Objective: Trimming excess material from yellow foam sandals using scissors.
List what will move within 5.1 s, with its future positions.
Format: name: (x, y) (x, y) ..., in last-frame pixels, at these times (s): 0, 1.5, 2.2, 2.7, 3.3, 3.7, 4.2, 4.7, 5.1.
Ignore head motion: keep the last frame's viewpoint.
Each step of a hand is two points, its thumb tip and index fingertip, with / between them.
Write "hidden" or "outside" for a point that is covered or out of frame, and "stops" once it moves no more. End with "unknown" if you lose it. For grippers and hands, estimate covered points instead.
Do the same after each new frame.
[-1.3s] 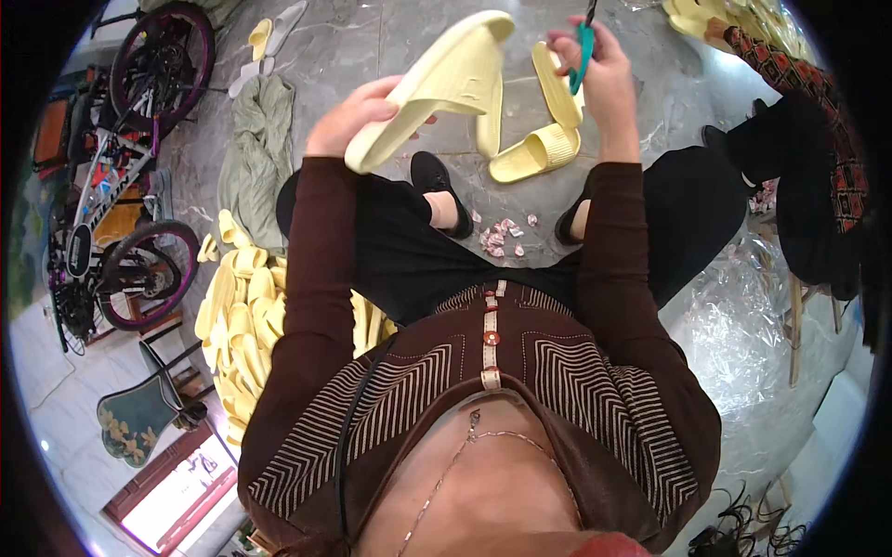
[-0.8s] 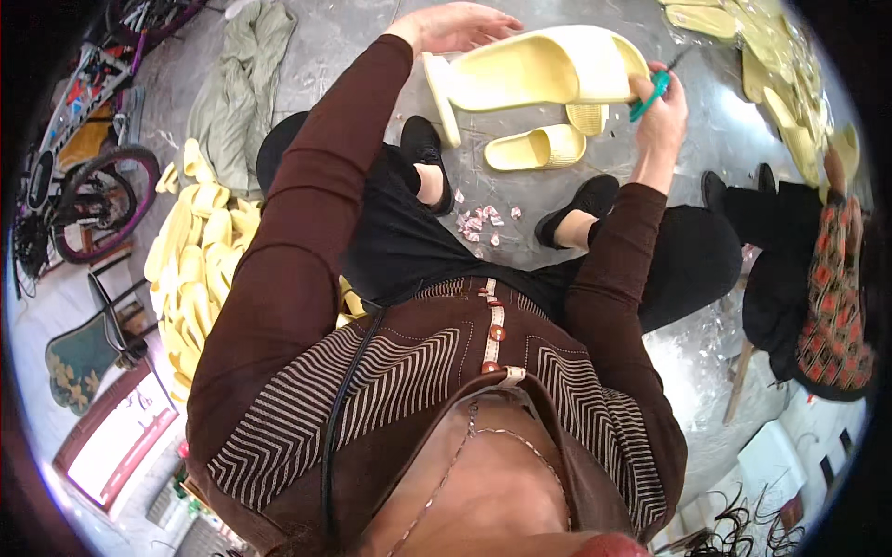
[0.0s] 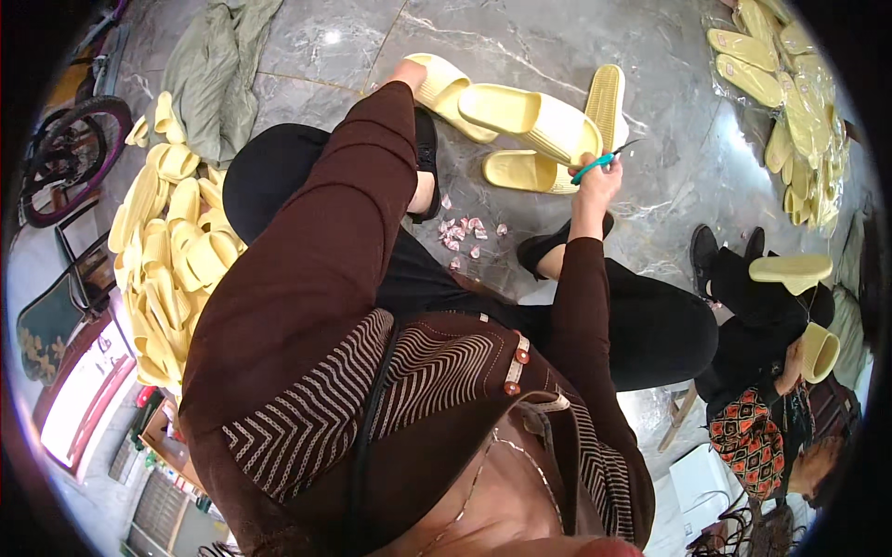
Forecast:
teal-handled scissors: (602, 162) (653, 154) (619, 160) (614, 174) (607, 150) (631, 126) (540, 182) (544, 197) (514, 200)
yellow foam sandal: (532, 121) (595, 102) (97, 238) hidden hidden hidden hidden hidden hidden
yellow foam sandal: (449, 95) (537, 102) (97, 275) hidden hidden hidden hidden hidden hidden
yellow foam sandal: (605, 104) (605, 104) (605, 104) (605, 104) (598, 107) (566, 99) (499, 106) (461, 97) (441, 90)
yellow foam sandal: (530, 171) (530, 171) (530, 171) (530, 171) (530, 171) (528, 156) (538, 83) (527, 144) (527, 143)
left hand: (436, 62)/(430, 62) (512, 37)/(520, 39) (113, 221)/(97, 224) (113, 110)/(131, 65) (513, 108)/(513, 98) (515, 118)/(512, 108) (466, 63)/(519, 67) (460, 81)/(520, 94) (445, 68)/(510, 81)
right hand: (588, 153)/(605, 150) (641, 150)/(658, 136) (623, 144)/(616, 141) (609, 170)/(616, 173) (602, 147)/(619, 150) (613, 117)/(632, 109) (518, 190)/(544, 158) (541, 215)/(521, 178) (521, 211)/(489, 182)

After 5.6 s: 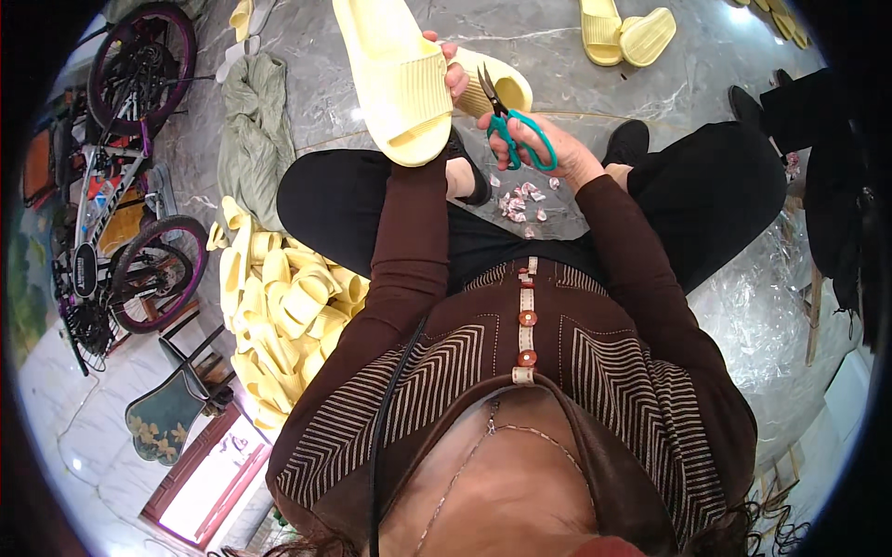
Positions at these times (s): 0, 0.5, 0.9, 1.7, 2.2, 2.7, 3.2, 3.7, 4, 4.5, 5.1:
teal-handled scissors: (506, 120) (505, 130) (503, 127) (502, 127) (505, 118) (505, 122) (539, 88) (512, 110) (613, 46) outside outside
yellow foam sandal: (394, 75) (397, 75) (402, 74) (408, 74) (417, 78) (416, 73) (424, 65) (495, 51) (571, 23) outside (619, 31)
yellow foam sandal: (492, 84) (479, 83) (487, 77) (502, 82) (502, 83) (495, 82) (550, 73) (550, 73) (550, 73) (551, 66) (525, 39)
left hand: (387, 58)/(431, 37) (384, 58)/(423, 34) (386, 58)/(428, 32) (386, 59)/(434, 33) (390, 58)/(440, 35) (386, 58)/(435, 35) (399, 56)/(438, 36) (437, 36)/(477, 25) (490, 44)/(501, 51) (568, 88)/(565, 84) (525, 47)/(531, 48)
right hand: (510, 121)/(485, 128) (509, 134)/(487, 143) (505, 131)/(485, 137) (503, 142)/(485, 137) (504, 134)/(486, 123) (502, 141)/(485, 129) (518, 91)/(512, 85) (510, 89)/(493, 89) (591, 45)/(591, 25) outside outside

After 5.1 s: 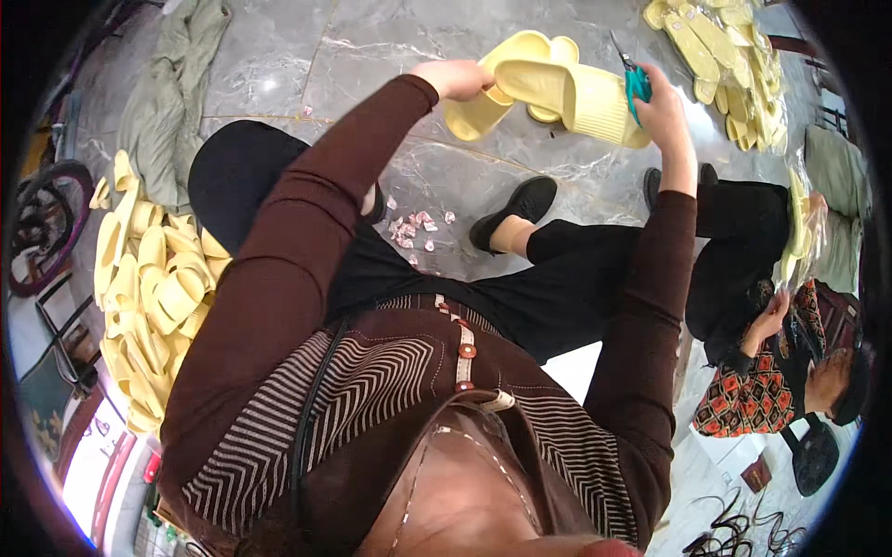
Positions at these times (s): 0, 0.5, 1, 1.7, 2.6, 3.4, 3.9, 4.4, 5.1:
teal-handled scissors: (634, 81) (592, 100) (567, 86) (593, 75) (587, 103) (582, 113) (595, 122) (564, 104) (528, 126)
yellow foam sandal: (574, 100) (522, 121) (479, 93) (509, 54) (68, 172) hidden hidden hidden hidden
yellow foam sandal: (491, 89) (397, 135) (351, 95) (427, 2) (58, 266) hidden hidden hidden hidden
yellow foam sandal: (562, 53) (562, 53) (562, 53) (562, 53) (562, 53) (562, 53) (562, 53) (429, 8) (408, 147)
yellow foam sandal: (591, 118) (591, 118) (591, 118) (591, 118) (591, 118) (597, 102) (597, 91) (504, 47) (458, 104)
left hand: (480, 89)/(484, 90) (414, 82)/(424, 85) (420, 26)/(437, 16) outside (94, 215)/(90, 217) outside outside (429, 26)/(424, 5) (430, 92)/(433, 90)
right hand: (638, 95)/(640, 65) (589, 128)/(573, 86) (557, 113)/(547, 75) (566, 89)/(577, 53) (578, 98)/(581, 103) (575, 113)/(590, 119) (590, 119)/(605, 124) (548, 101)/(565, 90) (515, 122)/(529, 110)

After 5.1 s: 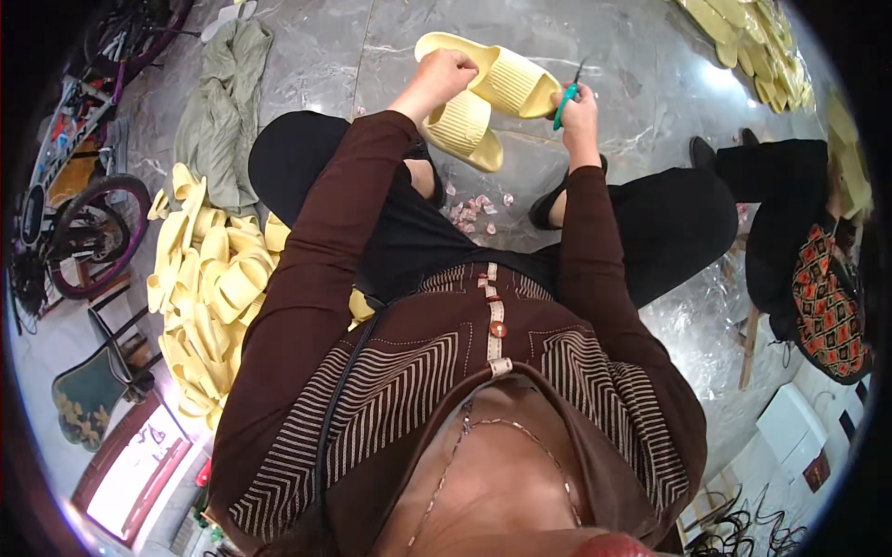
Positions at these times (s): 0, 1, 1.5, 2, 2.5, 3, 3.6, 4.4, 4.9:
teal-handled scissors: (569, 95) (498, 125) (554, 101) (568, 117) (562, 129) (577, 99) (556, 105) (587, 72) (572, 79)
yellow foam sandal: (461, 130) (457, 119) (438, 109) (438, 109) (447, 112) (452, 104) (461, 102) (462, 30) (452, 45)
yellow foam sandal: (499, 75) (497, 74) (516, 88) (516, 88) (515, 78) (509, 59) (496, 85) (512, 47) (453, 84)
left hand: (471, 70)/(474, 70) (468, 81)/(468, 79) (470, 58)/(472, 54) (493, 98)/(493, 101) (413, 105)/(407, 107) (421, 101)/(421, 97) (439, 95)/(445, 87) outside (451, 17)/(447, 15)
right hand: (556, 91)/(566, 80) (491, 131)/(477, 122) (538, 91)/(536, 90) (550, 107)/(556, 107) (552, 116)/(554, 119) (566, 94)/(570, 89) (541, 109)/(545, 100) (574, 69)/(570, 60) (567, 65)/(561, 59)

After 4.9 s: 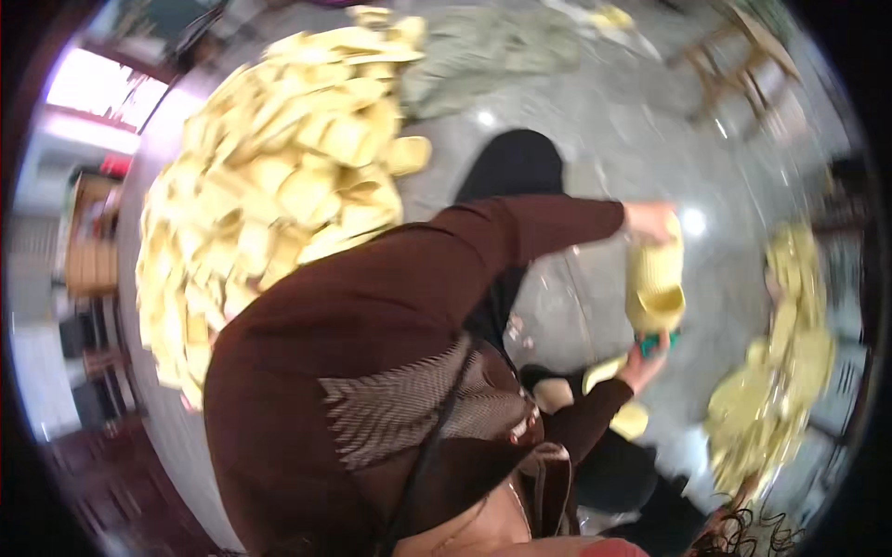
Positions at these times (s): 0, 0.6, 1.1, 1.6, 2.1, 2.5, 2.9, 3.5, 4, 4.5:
teal-handled scissors: (655, 341) (631, 370) (630, 388) (646, 364) (630, 298) (613, 308) (613, 304) (630, 301) (617, 300) (620, 300)
yellow foam sandal: (656, 260) outside hidden hidden hidden hidden hidden hidden hidden hidden
yellow foam sandal: (655, 301) outside hidden hidden hidden hidden hidden hidden hidden hidden
yellow foam sandal: (604, 375) (604, 375) (633, 371) (646, 346) (622, 309) (580, 275) (625, 252) (656, 266) (646, 257) (643, 263)
yellow foam sandal: (629, 419) (629, 419) (629, 419) (629, 419) (624, 345) (611, 270) (632, 276) (646, 290) (641, 294) (638, 292)
left hand: (672, 246)/(670, 239) (332, 25)/(319, 16) (534, 6)/(556, 9) (688, 251)/(687, 249) (633, 266)/(630, 262) (619, 247)/(615, 241) (652, 250)/(651, 245) (666, 268)/(669, 265) stops
right hand: (664, 334)/(665, 325) (625, 363)/(628, 366) (635, 385)/(631, 390) (646, 354)/(647, 359) (625, 293)/(641, 297) (610, 303)/(614, 298) (613, 307)/(608, 286) (637, 309)/(624, 280) (625, 311)/(606, 282) (629, 307)/(612, 281)

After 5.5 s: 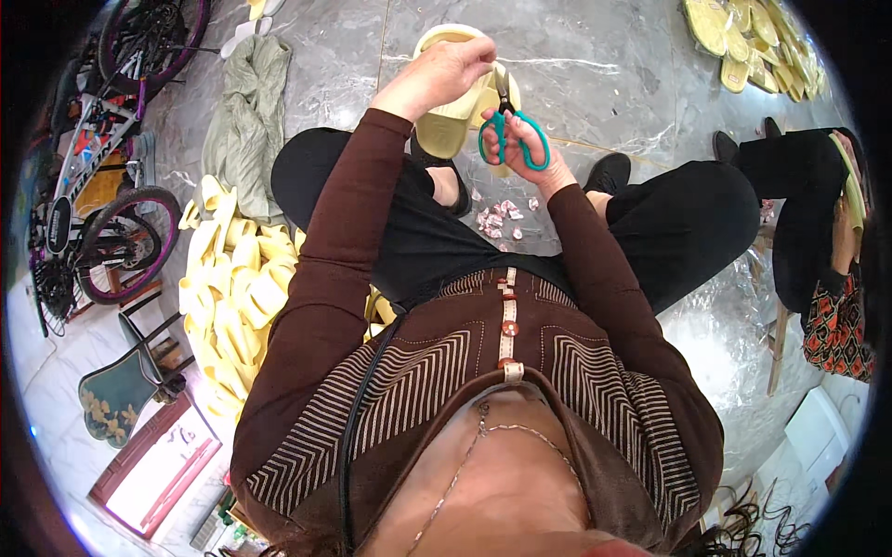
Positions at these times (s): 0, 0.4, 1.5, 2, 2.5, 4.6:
teal-handled scissors: (507, 117) (546, 98) (660, 55) (679, 79) (680, 76) (606, 109)
yellow foam sandal: (449, 95) (453, 100) (604, 53) (611, 61) (603, 48) (171, 233)
yellow foam sandal: (496, 111) (531, 110) (531, 110) (552, 102) outside (164, 272)
left hand: (488, 62)/(490, 55) (482, 48)/(481, 41) (478, 71)/(475, 63) (564, 123)/(576, 108) (516, 22)/(497, 1) (179, 236)/(173, 233)
right hand: (514, 113)/(486, 119) (540, 91)/(526, 90) (661, 56)/(674, 51) (664, 78)/(685, 72) (669, 76)/(685, 71) (592, 93)/(592, 93)

